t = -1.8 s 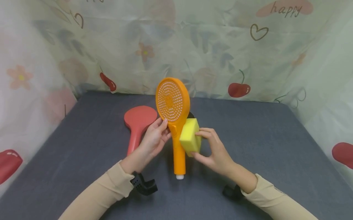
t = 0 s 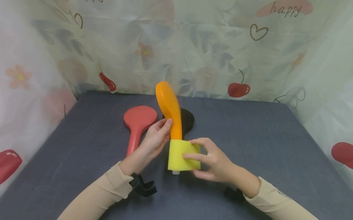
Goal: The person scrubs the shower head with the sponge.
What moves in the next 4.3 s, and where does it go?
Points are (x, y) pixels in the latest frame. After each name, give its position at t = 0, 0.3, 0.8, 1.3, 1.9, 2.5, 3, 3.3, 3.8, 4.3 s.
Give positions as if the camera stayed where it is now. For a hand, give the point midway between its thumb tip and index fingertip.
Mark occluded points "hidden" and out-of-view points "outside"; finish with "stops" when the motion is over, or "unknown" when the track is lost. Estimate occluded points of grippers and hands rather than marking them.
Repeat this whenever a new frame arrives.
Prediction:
yellow sponge: (184, 155) (183, 161) (189, 135) (185, 159) (191, 133) (187, 154) (192, 130) (189, 140) (189, 146) (191, 141)
right hand: (187, 161) (187, 164) (192, 142) (189, 163) (193, 140) (191, 160) (194, 137) (192, 145) (193, 150) (193, 142)

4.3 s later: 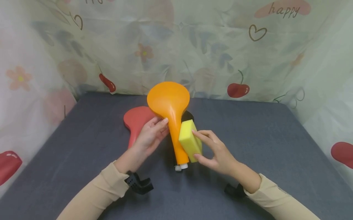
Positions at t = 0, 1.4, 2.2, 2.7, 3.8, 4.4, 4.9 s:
orange shower head: (172, 113) (164, 105) (157, 102) (155, 101) (154, 101) (147, 95) (148, 95)
left hand: (169, 117) (162, 109) (157, 106) (155, 106) (153, 106) (148, 99) (149, 100)
right hand: (192, 142) (192, 139) (194, 139) (192, 138) (197, 131) stops

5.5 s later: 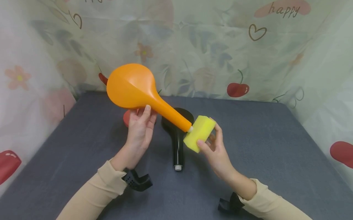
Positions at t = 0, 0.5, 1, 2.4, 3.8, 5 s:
orange shower head: (146, 95) (146, 98) (148, 100) (188, 121) (214, 131) (217, 131)
yellow sponge: (200, 133) (197, 131) (194, 135) (229, 115) (242, 112) (251, 114)
left hand: (147, 100) (148, 102) (150, 103) (185, 122) (212, 130) (212, 132)
right hand: (202, 130) (200, 130) (194, 136) (228, 114) (241, 110) (249, 111)

